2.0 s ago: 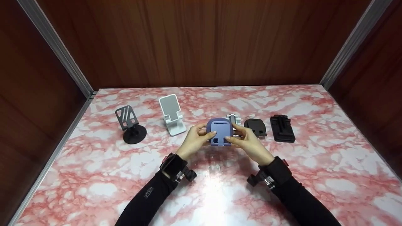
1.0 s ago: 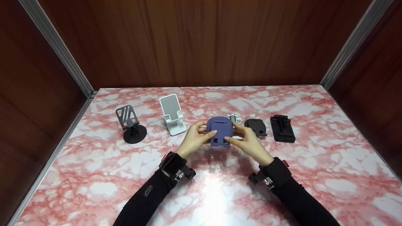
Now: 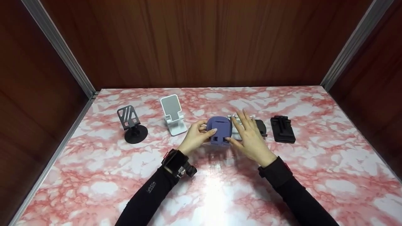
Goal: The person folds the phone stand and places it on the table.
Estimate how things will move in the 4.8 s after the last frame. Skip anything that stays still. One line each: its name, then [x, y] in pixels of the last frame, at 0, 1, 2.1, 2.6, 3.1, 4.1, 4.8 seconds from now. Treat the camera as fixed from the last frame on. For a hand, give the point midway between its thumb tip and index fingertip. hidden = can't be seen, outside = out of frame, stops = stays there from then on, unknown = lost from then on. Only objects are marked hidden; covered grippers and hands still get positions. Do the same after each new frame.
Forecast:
purple folding phone stand: [219, 131] [211, 126] [211, 127] [208, 129] stops
left hand: [218, 126] [211, 121] [208, 116] [203, 115] [205, 114] [206, 109] [188, 105]

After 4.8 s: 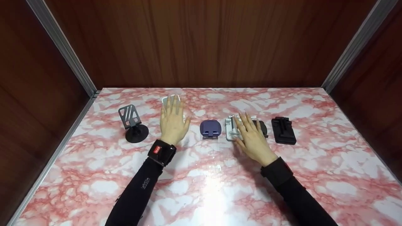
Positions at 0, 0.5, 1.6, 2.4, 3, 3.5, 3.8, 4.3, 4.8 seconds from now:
white folding phone stand with gray pad: [171, 99] [171, 99] [176, 114] [183, 115] [210, 118] [222, 122] [222, 123] [220, 122] [218, 124]
left hand: [189, 105] [173, 100] [170, 107] [181, 107] [204, 109] [215, 113] [216, 114] [215, 115] [213, 116]

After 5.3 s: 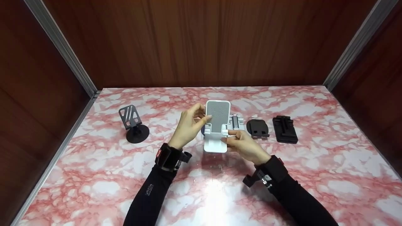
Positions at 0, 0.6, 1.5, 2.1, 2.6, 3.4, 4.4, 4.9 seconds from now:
white folding phone stand with gray pad: [217, 126] [218, 128] [222, 127] [224, 123] [224, 122] stops
left hand: [212, 114] [212, 114] [216, 120] [215, 113] [218, 115] stops
right hand: [222, 136] [224, 134] [233, 120] [231, 120] [232, 121] [235, 123] stops

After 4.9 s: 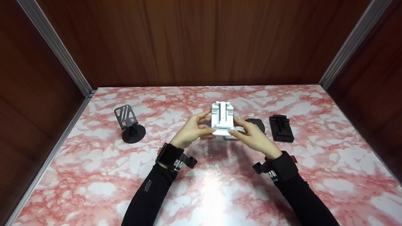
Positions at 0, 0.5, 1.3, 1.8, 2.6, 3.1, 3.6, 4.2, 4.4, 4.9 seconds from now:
white folding phone stand with gray pad: [222, 119] [215, 116] [187, 118] [184, 123] [181, 125] stops
left hand: [216, 117] [208, 115] [183, 116] [180, 120] [177, 123] [176, 122] [180, 121] [176, 117] [170, 116] [151, 111]
right hand: [232, 121] [234, 122] [242, 119] [243, 119] unknown

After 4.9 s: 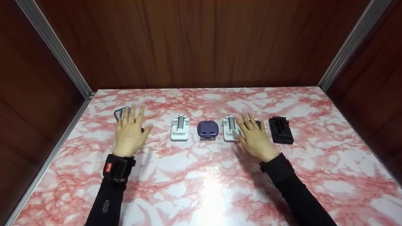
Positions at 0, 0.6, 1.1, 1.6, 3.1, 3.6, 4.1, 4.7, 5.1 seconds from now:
dark slotted metal phone stand with round base: [119, 115] [119, 115] [119, 115] [128, 123] [170, 112] [188, 118] [212, 123] [218, 126] [219, 126]
left hand: [150, 113] [127, 110] [121, 114] [126, 121] [158, 114] [183, 116] [208, 120] [214, 122] [214, 123]
right hand: [239, 124] [236, 125] [230, 128] [229, 129] [228, 129] [221, 136] [222, 131] [225, 132] [226, 130]

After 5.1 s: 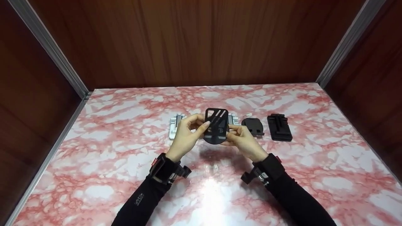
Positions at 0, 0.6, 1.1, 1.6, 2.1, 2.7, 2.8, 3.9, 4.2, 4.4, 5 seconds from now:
left hand: [212, 122] [211, 124] [212, 129] [213, 131] [213, 131] [214, 129] stops
right hand: [225, 128] [228, 125] [231, 121] [233, 120] [231, 121] [228, 122] [228, 121] [227, 126] stops

